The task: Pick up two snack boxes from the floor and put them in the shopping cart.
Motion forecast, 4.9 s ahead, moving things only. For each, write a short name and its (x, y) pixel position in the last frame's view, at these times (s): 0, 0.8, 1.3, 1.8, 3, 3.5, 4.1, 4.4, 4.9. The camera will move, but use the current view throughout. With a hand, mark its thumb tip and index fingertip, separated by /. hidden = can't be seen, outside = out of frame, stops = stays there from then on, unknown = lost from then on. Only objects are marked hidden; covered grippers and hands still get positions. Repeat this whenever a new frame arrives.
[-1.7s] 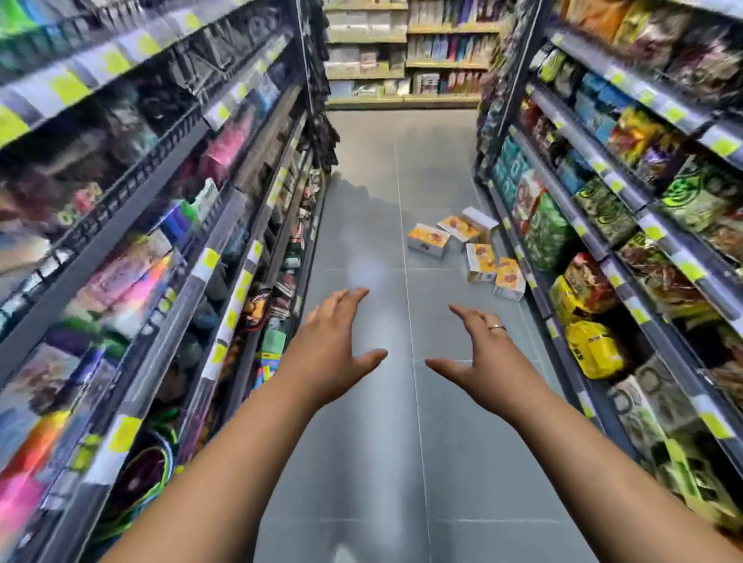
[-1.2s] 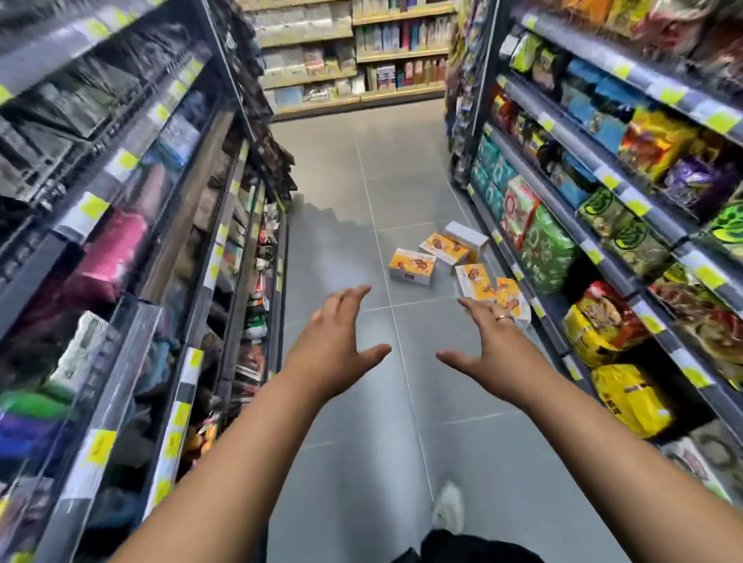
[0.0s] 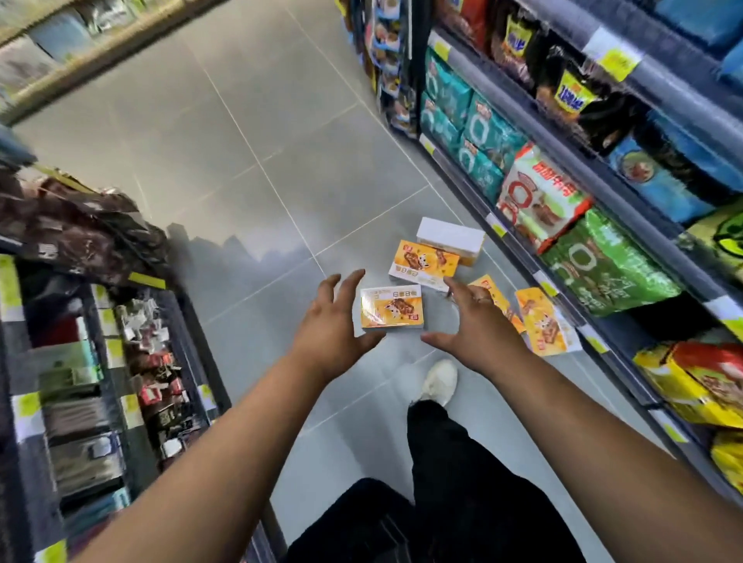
yellow and white snack box: (391, 308) (391, 308) (391, 308) (396, 273) outside hidden hidden hidden hidden
left hand: (383, 327)/(356, 264) (383, 305)/(370, 277) (385, 311)/(373, 286) (388, 282)/(374, 246) unknown
right hand: (419, 333)/(445, 273) (406, 310)/(422, 281) (400, 316)/(414, 286) (404, 288)/(427, 250) unknown

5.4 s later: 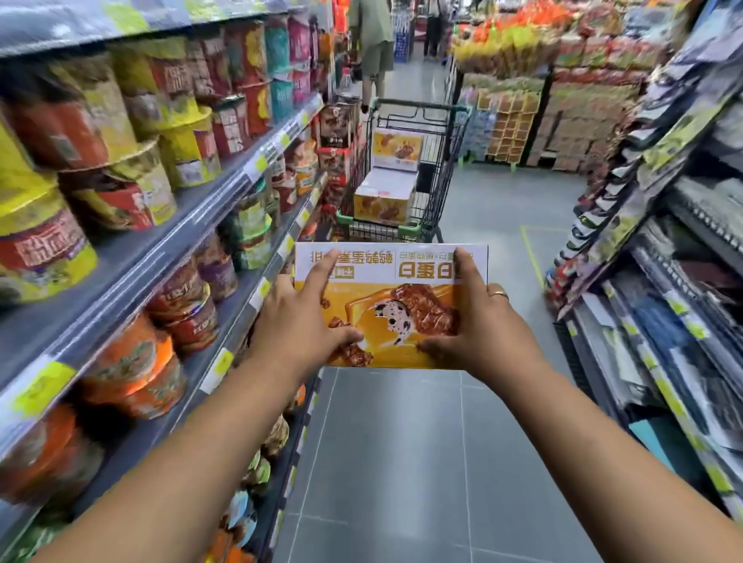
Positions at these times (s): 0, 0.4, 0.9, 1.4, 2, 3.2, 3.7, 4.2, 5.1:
yellow and white snack box: (391, 305) (411, 170) (420, 122) (397, 109) (397, 117) (404, 122) hidden hidden hidden
left hand: (364, 325)/(331, 240) (391, 211)/(373, 156) (403, 153)/(389, 118) (386, 139)/(378, 115) (386, 146)/(382, 119) (467, 152)/(475, 127) (580, 193)/(615, 161) (705, 280)/outside unknown
right hand: (415, 340)/(460, 242) (423, 221)/(457, 161) (425, 157)/(444, 118) (408, 142)/(421, 115) (410, 144)/(418, 124) (479, 156)/(501, 143) (590, 200)/(639, 191) (713, 292)/outside unknown

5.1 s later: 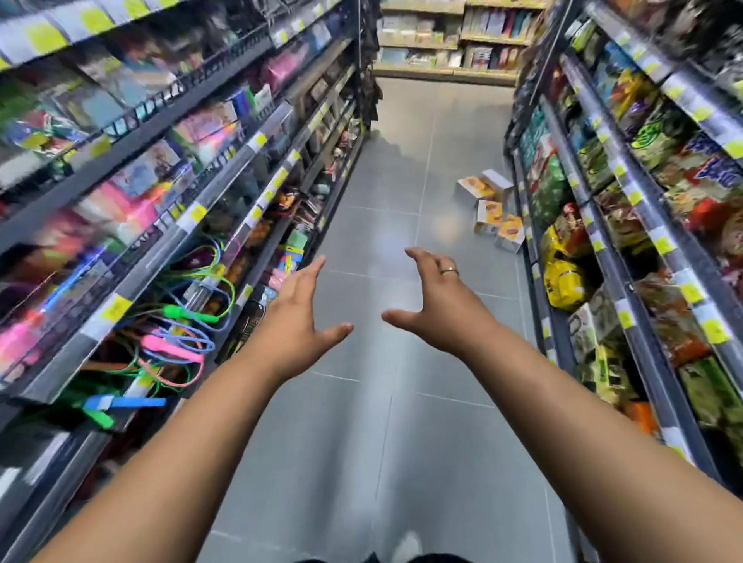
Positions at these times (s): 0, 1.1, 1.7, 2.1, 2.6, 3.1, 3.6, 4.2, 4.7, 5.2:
yellow and white snack box: (498, 183) (498, 183) (498, 183) (498, 183) (498, 183) (498, 183) (499, 183) (508, 159) (530, 103) (549, 66)
left hand: (355, 321)/(323, 250) (450, 105)/(451, 74) (472, 71)/(474, 47) (481, 66)/(489, 50) (505, 84)/(517, 71) (498, 130)/(510, 125) (483, 175)/(498, 170) (494, 147)/(507, 146) (515, 91)/(533, 87) (540, 54)/(561, 49)
right hand: (386, 310)/(411, 245) (465, 118)/(489, 101) (486, 82)/(505, 71) (497, 73)/(517, 67) (519, 90)/(537, 88) (508, 144)/(524, 142) (501, 190)/(516, 182) (510, 165)/(523, 160) (530, 106)/(546, 100) (540, 66)/(563, 60)

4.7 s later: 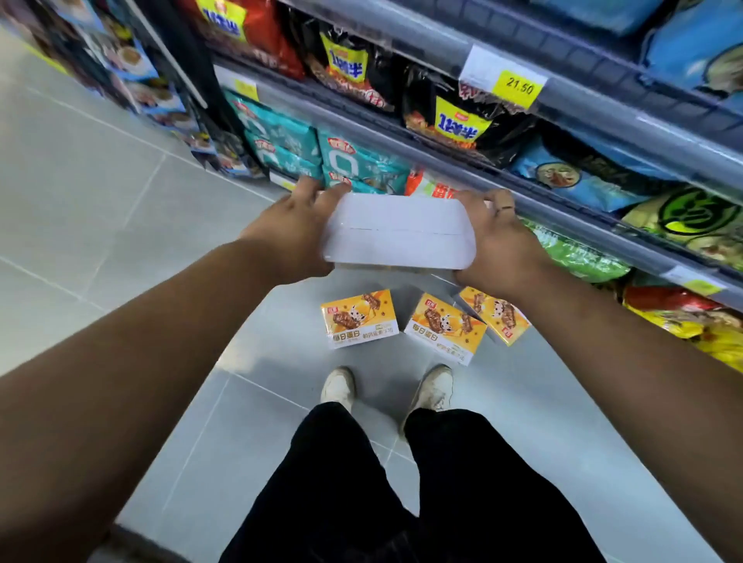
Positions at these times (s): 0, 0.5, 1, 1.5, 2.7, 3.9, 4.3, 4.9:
yellow and white snack box: (399, 232) (579, 241) outside hidden hidden hidden hidden hidden
left hand: (327, 264)/(340, 184) (460, 227)/(538, 96) unknown
right hand: (458, 271)/(453, 202) (658, 359)/outside unknown

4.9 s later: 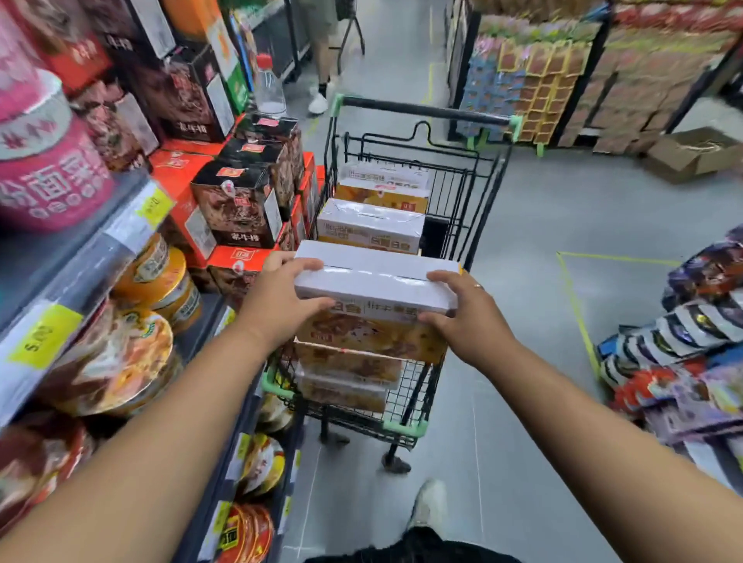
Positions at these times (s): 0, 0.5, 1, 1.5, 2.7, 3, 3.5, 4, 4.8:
yellow and white snack box: (375, 298) (366, 232) (363, 228) (367, 240) hidden hidden hidden hidden hidden
left hand: (333, 293)/(322, 259) (331, 252)/(323, 229) (369, 245)/(361, 224) (509, 298)/(522, 259) unknown
right hand: (417, 306)/(424, 269) (397, 259)/(403, 234) (396, 267)/(408, 245) (538, 315)/(587, 295) unknown

